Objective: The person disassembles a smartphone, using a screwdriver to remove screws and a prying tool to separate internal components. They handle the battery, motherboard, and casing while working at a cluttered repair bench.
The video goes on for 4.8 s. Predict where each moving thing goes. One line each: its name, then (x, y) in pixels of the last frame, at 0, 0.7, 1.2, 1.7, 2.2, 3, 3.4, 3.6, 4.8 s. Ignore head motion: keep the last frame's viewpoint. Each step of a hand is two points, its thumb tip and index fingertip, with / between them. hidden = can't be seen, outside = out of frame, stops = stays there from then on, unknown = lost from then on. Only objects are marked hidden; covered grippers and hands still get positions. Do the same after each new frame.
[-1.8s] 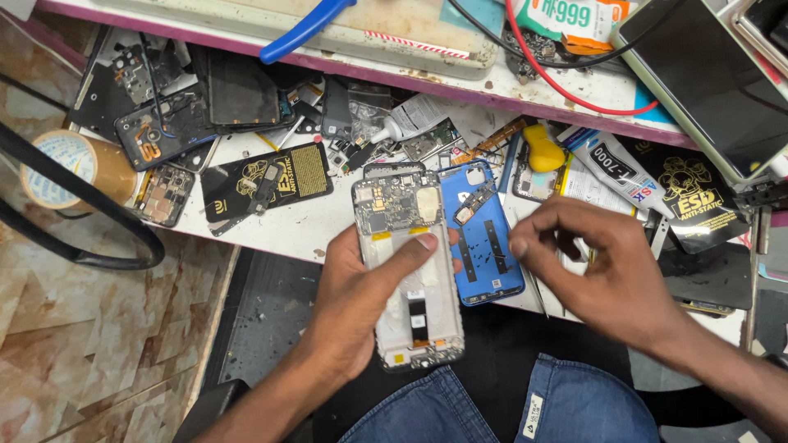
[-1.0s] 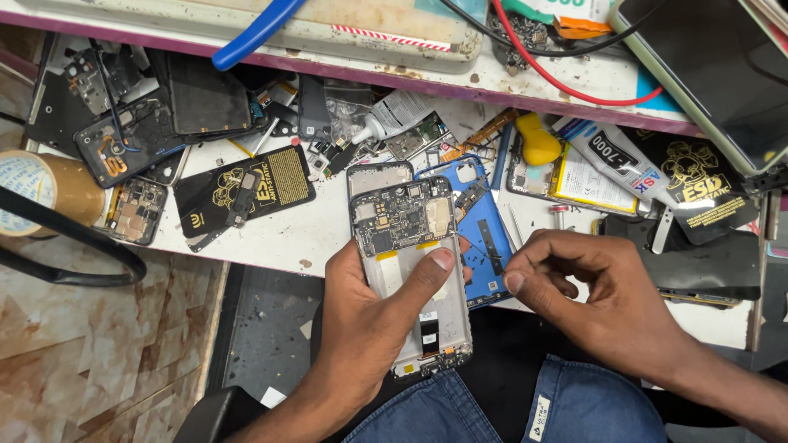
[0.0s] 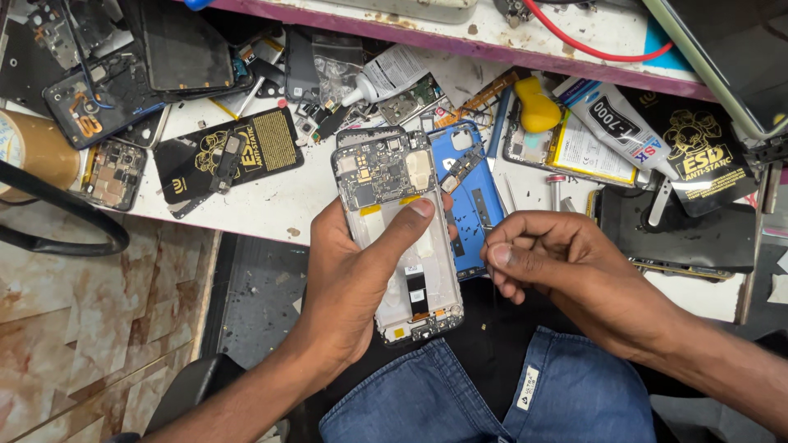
opened phone chassis with motherboard: (399, 239) (402, 238) (406, 240) (412, 248) stops
thin black antenna cable: (490, 271) (474, 277) (470, 277) (467, 274) (466, 276) stops
left hand: (425, 204)/(436, 195) (429, 206)/(436, 197) (434, 211)/(440, 202) (455, 226)/(457, 213) (455, 231)/(459, 222) (462, 230)/(462, 227) stops
right hand: (500, 254)/(490, 267) (490, 260)/(480, 270) (484, 269)/(476, 278) (479, 278)/(472, 289) (477, 283)/(471, 291) (479, 294)/(473, 296) stops

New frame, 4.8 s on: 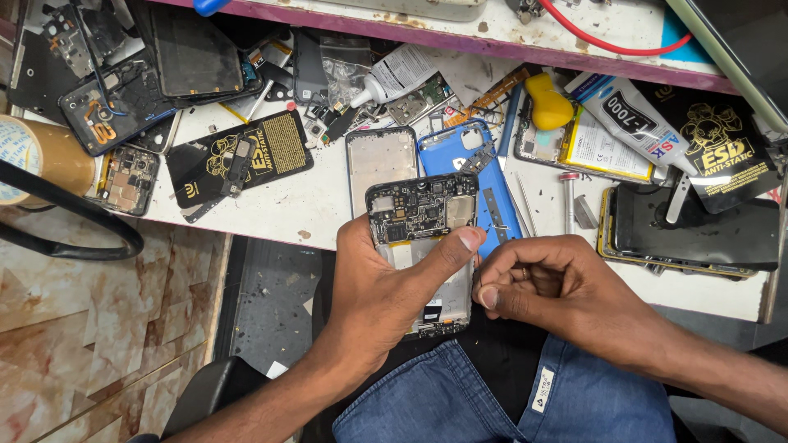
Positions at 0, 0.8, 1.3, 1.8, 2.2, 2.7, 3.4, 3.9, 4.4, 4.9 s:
opened phone chassis with motherboard: (424, 255) (427, 258) (429, 258) (427, 264) (429, 264) (431, 260) (440, 266) (452, 274) (460, 264) (464, 256)
silver screwdriver with red cap: (569, 208) (569, 208) (569, 208) (569, 208) (569, 208) (569, 208) (588, 214) (630, 227) (655, 238) (647, 245)
left hand: (475, 240)/(471, 231) (475, 246)/(473, 239) (474, 244)/(475, 237) (469, 255)/(473, 256) (475, 251)/(475, 250) (480, 257)/(479, 251) (491, 263)/(487, 253) (502, 273)/(502, 259) (507, 271)/(507, 254) (506, 271)/(501, 245)
right hand: (489, 303)/(486, 305) (490, 304)/(486, 307) (488, 303)/(487, 310) (483, 320)/(485, 327) (485, 316)/(488, 322) (611, 176)/(621, 179) (583, 225)/(597, 232) (618, 269)/(581, 251) (580, 271)/(582, 272) (583, 285)/(579, 268)

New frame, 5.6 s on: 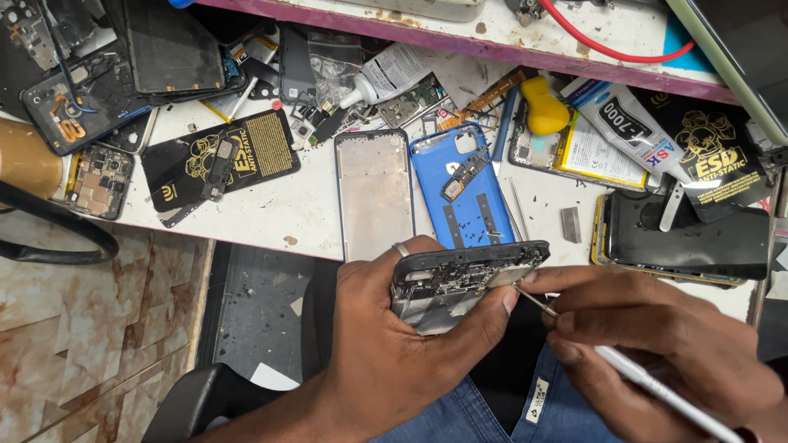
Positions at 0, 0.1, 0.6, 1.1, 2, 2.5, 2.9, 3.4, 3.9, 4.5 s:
opened phone chassis with motherboard: (462, 284) (462, 285) (465, 295) (474, 315) (464, 294) (468, 300) (467, 296) (449, 308) (466, 270) (505, 292)
silver screwdriver with red cap: (634, 372) (629, 379) (608, 385) (623, 393) (642, 366) (640, 363) (635, 352) (647, 318) (630, 301) (717, 304)
left hand: (504, 297)/(488, 279) (505, 296)/(485, 282) (507, 301)/(477, 297) (513, 315)/(486, 297) (508, 305)/(482, 291) (515, 308)/(486, 295) (509, 297)/(484, 293) (491, 272)/(491, 256) (465, 252)/(466, 238) (493, 289)/(496, 259)
right hand: (549, 324)/(573, 316) (545, 329)/(570, 319) (545, 340)/(578, 343) (563, 354)/(581, 349) (573, 339)/(596, 332) (582, 345)/(589, 340) (575, 332)/(600, 327) (606, 277)/(567, 276) (537, 302)/(544, 271) (588, 278)/(600, 254)

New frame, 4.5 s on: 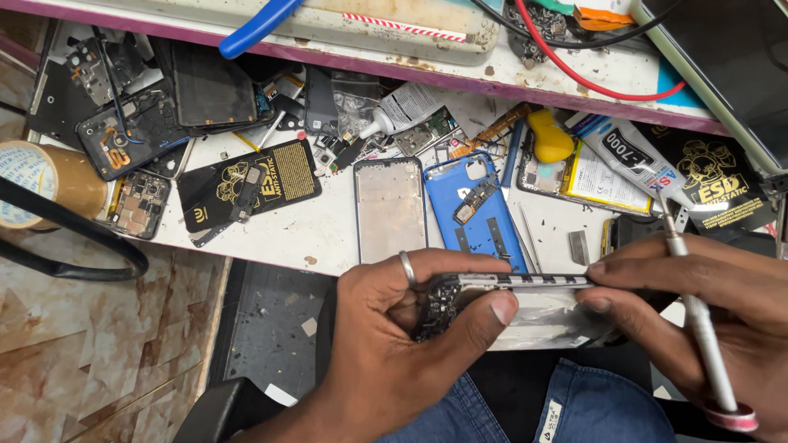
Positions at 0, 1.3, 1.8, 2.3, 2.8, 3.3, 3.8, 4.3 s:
opened phone chassis with motherboard: (515, 308) (533, 321) (530, 326) (527, 315) (527, 306) (531, 311) (525, 347) (536, 364)
silver screwdriver with red cap: (696, 314) (682, 328) (652, 330) (667, 324) (702, 282) (718, 292) (648, 318) (673, 307)
left hand: (504, 304)/(506, 276) (503, 315)/(495, 299) (515, 322)/(478, 310) (508, 319)/(469, 305) (492, 308)/(452, 297) (494, 311)/(456, 302) (531, 338)/(490, 354) (529, 327)/(495, 367)
right hand: (594, 294)/(604, 272) (583, 329)/(602, 294) (552, 347)/(581, 289) (576, 321)/(582, 289) (595, 297)/(596, 274) (608, 294)/(591, 263) (557, 334)/(532, 280) (570, 314)/(574, 254)

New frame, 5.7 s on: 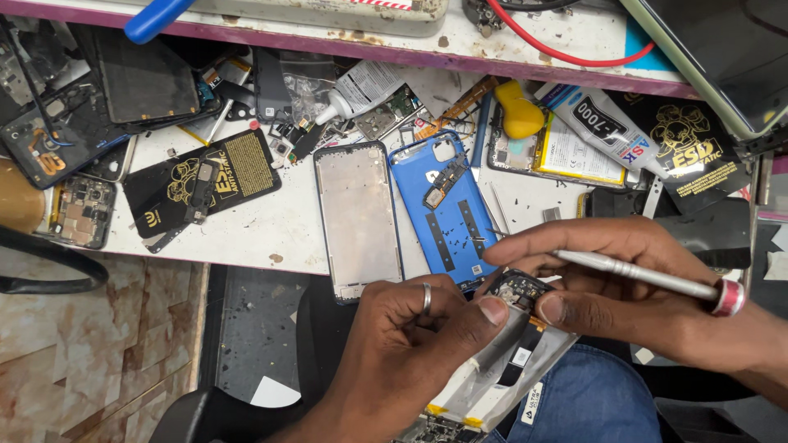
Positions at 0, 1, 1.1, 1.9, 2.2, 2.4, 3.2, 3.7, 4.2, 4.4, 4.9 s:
opened phone chassis with motherboard: (492, 363) (488, 352) (488, 353) (504, 350) (501, 350) (506, 350) (506, 346) (510, 351) (520, 322) (530, 313) (529, 319)
silver screwdriver with red cap: (628, 271) (617, 281) (611, 279) (635, 318) (629, 311) (631, 319) (623, 323) (607, 301) (626, 295) (626, 291) (629, 299)
left hand: (494, 313)/(466, 362) (485, 296)/(465, 349) (486, 294)/(466, 348) (499, 320)/(464, 366) (496, 321)/(470, 362) (499, 325)/(484, 356) (508, 328)/(491, 358) (492, 314)/(470, 358) (498, 329)/(497, 329) (512, 339)/(502, 335) (513, 349)/(502, 326)
right hand: (545, 304)/(502, 262) (536, 289)/(523, 271) (534, 286)/(523, 271) (557, 331)/(530, 293) (559, 331)/(529, 290) (565, 335)/(531, 296) (559, 328)/(533, 294) (546, 309)/(520, 280) (539, 312)/(520, 273) (544, 319)/(525, 288) (544, 332)/(530, 309)

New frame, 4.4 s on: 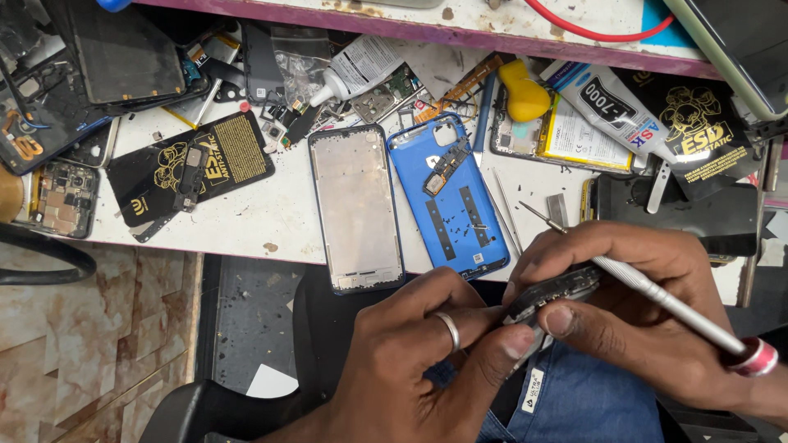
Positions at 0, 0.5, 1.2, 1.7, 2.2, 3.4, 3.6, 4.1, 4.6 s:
opened phone chassis with motherboard: (542, 310) (541, 317) (553, 327) stops
silver screwdriver with red cap: (646, 289) (653, 298) (658, 302) (651, 299) stops
left hand: (523, 339)/(511, 333) (523, 349)/(511, 324) (537, 362)/(512, 336) (532, 361)/(508, 336) (538, 361)/(507, 334) (528, 363)/(501, 339) (527, 368)/(501, 338) (534, 365)/(505, 336) (537, 360)/(509, 335)
right hand: (555, 317)/(535, 283) (556, 331)/(542, 307) (559, 345)/(546, 312) (561, 339)/(542, 320) (564, 342)/(544, 319) (559, 350)/(545, 322) (554, 352)/(544, 310) (558, 349)/(546, 310) (560, 348)/(546, 310)

